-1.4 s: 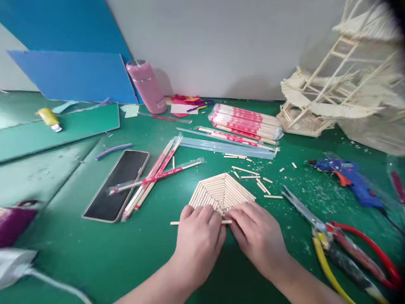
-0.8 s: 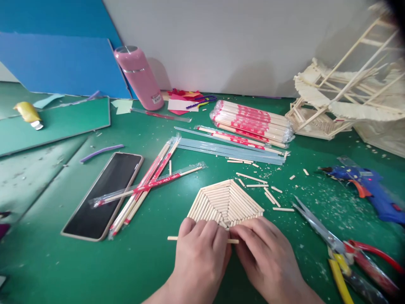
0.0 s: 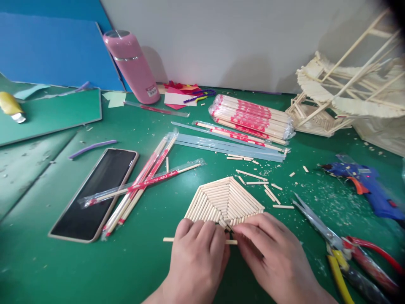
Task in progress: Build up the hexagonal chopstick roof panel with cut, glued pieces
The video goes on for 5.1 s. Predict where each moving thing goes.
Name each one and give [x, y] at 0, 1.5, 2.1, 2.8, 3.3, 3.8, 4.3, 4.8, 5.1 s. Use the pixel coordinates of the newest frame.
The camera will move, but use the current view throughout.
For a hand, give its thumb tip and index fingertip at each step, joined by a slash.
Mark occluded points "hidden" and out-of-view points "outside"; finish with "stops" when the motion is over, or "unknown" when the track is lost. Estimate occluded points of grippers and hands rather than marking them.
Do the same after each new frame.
left hand: [223, 237]/[222, 250] [217, 244]/[218, 257] [218, 246]/[218, 256] [218, 239]/[221, 247] [221, 235]/[221, 247] [222, 232]/[221, 248] [221, 231]/[221, 247] [220, 234]/[218, 246] [223, 236]/[222, 245]
right hand: [240, 234]/[233, 232] [236, 239]/[229, 240] [234, 231]/[228, 234] [233, 230]/[226, 231] [233, 225]/[229, 230] [241, 230]/[233, 232] [248, 234]/[239, 232] [250, 236]/[241, 234] [253, 241]/[244, 238]

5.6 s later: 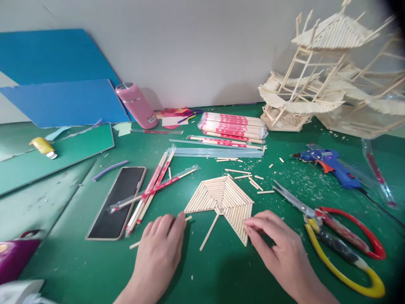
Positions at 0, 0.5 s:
left hand: [181, 228]/[185, 217] [193, 227]/[196, 223]

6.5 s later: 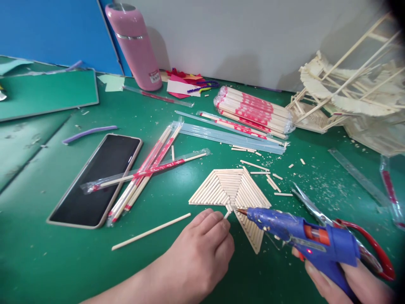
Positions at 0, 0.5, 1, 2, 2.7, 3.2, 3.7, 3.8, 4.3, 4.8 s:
blue hot glue gun: [310, 240] [330, 214] [346, 192] stops
tiny cut chopstick piece: hidden hidden [233, 237] [233, 234] hidden hidden [234, 211] stops
left hand: [231, 250]/[233, 248] [224, 234]/[231, 241] [227, 235]/[234, 244] [227, 233]/[237, 242] [226, 234]/[229, 241] [223, 237]/[223, 244] [223, 239]/[223, 245] [223, 238]/[223, 243] [223, 237]/[226, 242] [222, 237]/[229, 242]

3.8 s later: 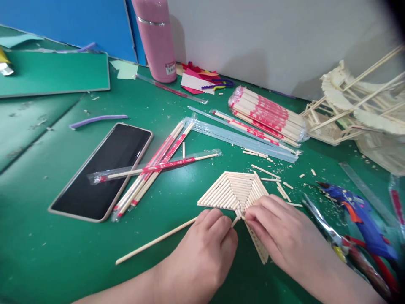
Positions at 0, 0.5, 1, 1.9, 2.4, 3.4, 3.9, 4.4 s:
hexagonal chopstick roof panel: [239, 201] [238, 200] [239, 200] [239, 199] [249, 198] [252, 196] [249, 197] [244, 196]
tiny cut chopstick piece: [244, 217] [243, 217] [244, 217] [244, 216] [261, 213] [262, 212] hidden hidden
left hand: [231, 244]/[230, 249] [232, 243]/[233, 248] [231, 243]/[236, 249] [234, 238]/[239, 244] [245, 223]/[252, 226] [252, 216]/[251, 226] [238, 218]/[244, 217] [238, 219]/[245, 217]
right hand: [251, 218]/[248, 227] [253, 218]/[247, 225] [253, 219]/[253, 221] [255, 216]/[255, 223] [272, 219]/[265, 217] [273, 217]/[263, 217] [265, 223]/[263, 218] [254, 221]/[246, 222]

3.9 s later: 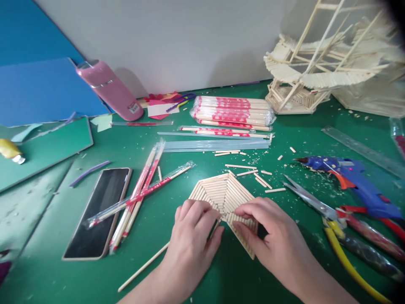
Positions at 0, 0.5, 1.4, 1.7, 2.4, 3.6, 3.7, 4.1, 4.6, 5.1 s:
right hand: [241, 222]/[238, 217] [231, 223]/[225, 226] [227, 219]/[227, 229] [226, 217]/[225, 226] [233, 219]/[230, 226] [233, 219]/[228, 225] [233, 218]/[228, 225] [232, 218]/[227, 225] [233, 213]/[232, 222] [235, 220]/[230, 221]

